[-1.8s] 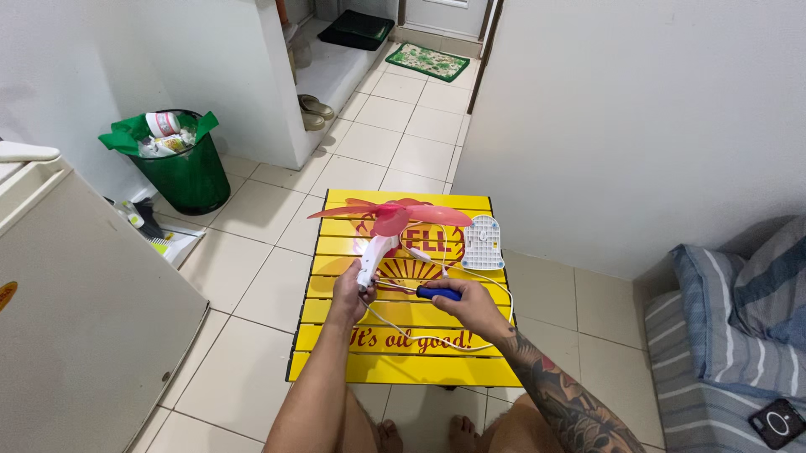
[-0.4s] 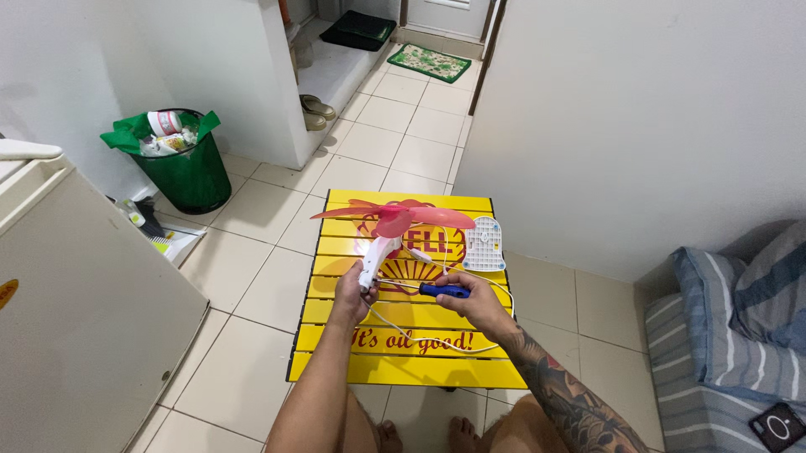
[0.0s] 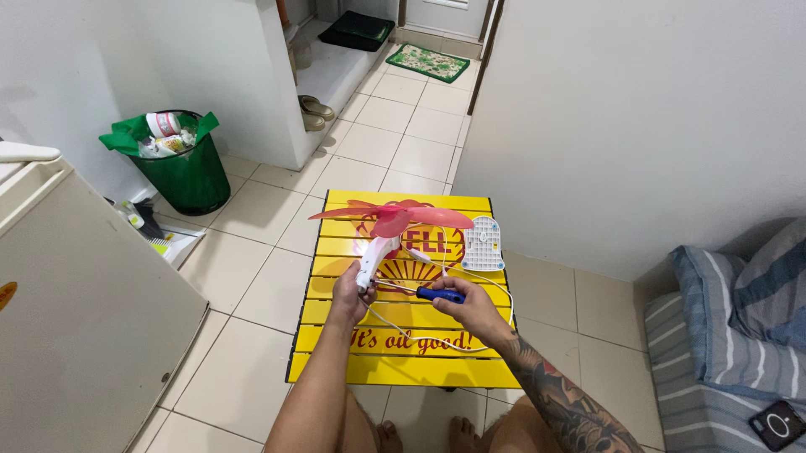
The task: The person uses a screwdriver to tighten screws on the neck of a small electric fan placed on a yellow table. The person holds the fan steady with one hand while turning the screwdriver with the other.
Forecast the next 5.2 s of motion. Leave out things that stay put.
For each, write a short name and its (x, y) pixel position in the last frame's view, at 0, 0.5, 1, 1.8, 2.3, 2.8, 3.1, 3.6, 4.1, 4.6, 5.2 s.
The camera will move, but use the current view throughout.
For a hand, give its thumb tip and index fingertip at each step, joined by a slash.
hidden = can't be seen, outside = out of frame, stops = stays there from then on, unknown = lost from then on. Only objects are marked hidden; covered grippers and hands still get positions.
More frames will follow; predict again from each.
small white fan with pink blades: (387, 232) (387, 231) (387, 231) (382, 218) (389, 213) (393, 211) (383, 213) (354, 221) (353, 215) (348, 206) (371, 224)
blue-handled screwdriver: (423, 293) (424, 291) (421, 289) (413, 289) (414, 290) (418, 287) (427, 281) (441, 274) (429, 272) (431, 274) (428, 284)
left hand: (354, 261)/(369, 267) (354, 261)/(370, 267) (360, 259)/(372, 268) (348, 258)/(368, 260) (351, 256)/(373, 259) (352, 258)/(375, 259) (364, 257)/(375, 266) (380, 266)/(374, 263) (372, 257)/(370, 258) (376, 262)/(349, 244) (369, 279)/(351, 254)
right hand: (436, 304)/(434, 291) (436, 301)/(434, 288) (431, 296)/(431, 285) (422, 296)/(424, 282) (426, 297)/(428, 282) (429, 296)/(432, 280) (435, 292)/(440, 274) (434, 297)/(442, 292) (423, 298)/(429, 292) (427, 302)/(432, 296) (427, 310)/(437, 305)

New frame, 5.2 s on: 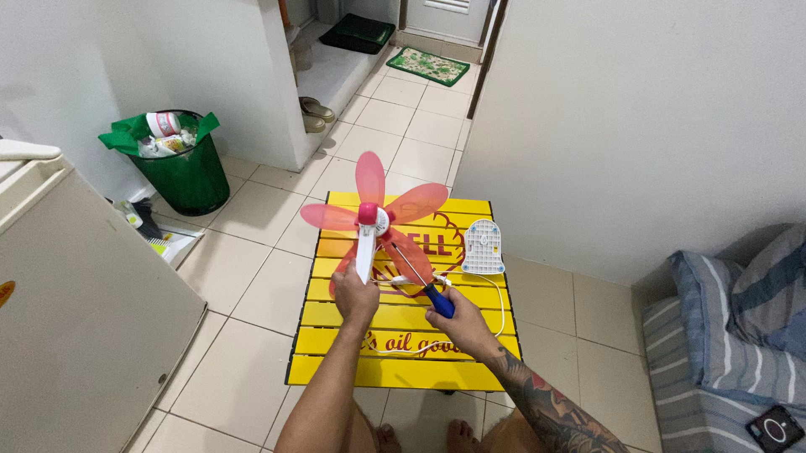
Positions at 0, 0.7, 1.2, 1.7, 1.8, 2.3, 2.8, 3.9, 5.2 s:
small white fan with pink blades: (371, 226) (390, 244) stops
blue-handled screwdriver: (428, 288) (434, 302) (427, 307) (415, 301) (415, 301) (415, 300) (412, 302) (416, 297) (419, 296)
left hand: (368, 282)/(351, 256) (370, 267)/(369, 266) (362, 262)/(374, 267) (356, 264)/(367, 274) stops
right hand: (427, 314)/(437, 309) (439, 322)/(449, 315) (443, 321)/(446, 310) (428, 314)/(431, 302) (427, 313)/(430, 302) (427, 308)/(425, 301) (430, 301)/(427, 310) (426, 312)/(427, 293) (439, 302)/(449, 291)

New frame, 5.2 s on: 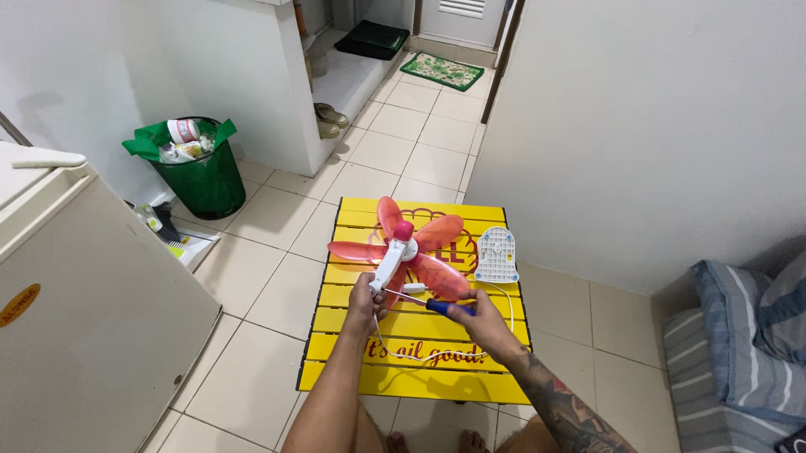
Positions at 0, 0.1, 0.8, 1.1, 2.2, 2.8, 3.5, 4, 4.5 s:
right hand: (451, 309)/(460, 298) (449, 315)/(460, 294) (460, 298)/(459, 301) (451, 315)/(460, 296) (460, 296)/(457, 307) (451, 313)/(461, 301) (464, 291)/(458, 301) (458, 299)/(457, 305) (451, 310)/(458, 303)

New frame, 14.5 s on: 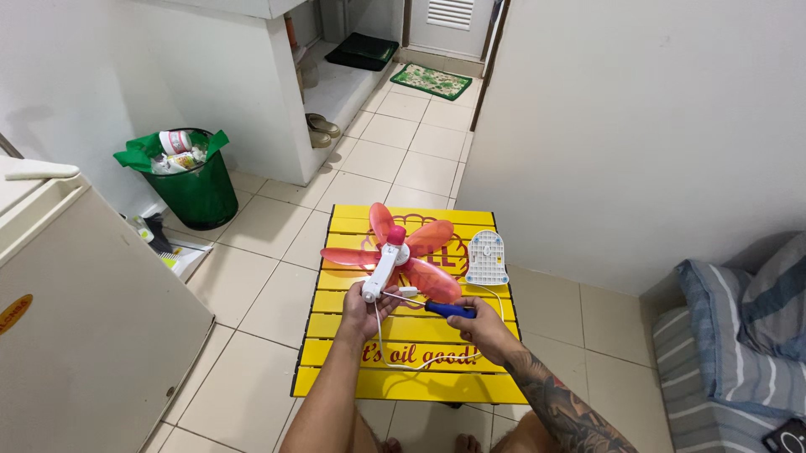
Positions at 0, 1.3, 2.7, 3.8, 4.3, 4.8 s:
right hand: (450, 318)/(453, 306) (457, 306)/(454, 313) (457, 312)/(453, 310) (459, 304)/(453, 311) (453, 317)/(454, 307) (454, 311)/(454, 310)

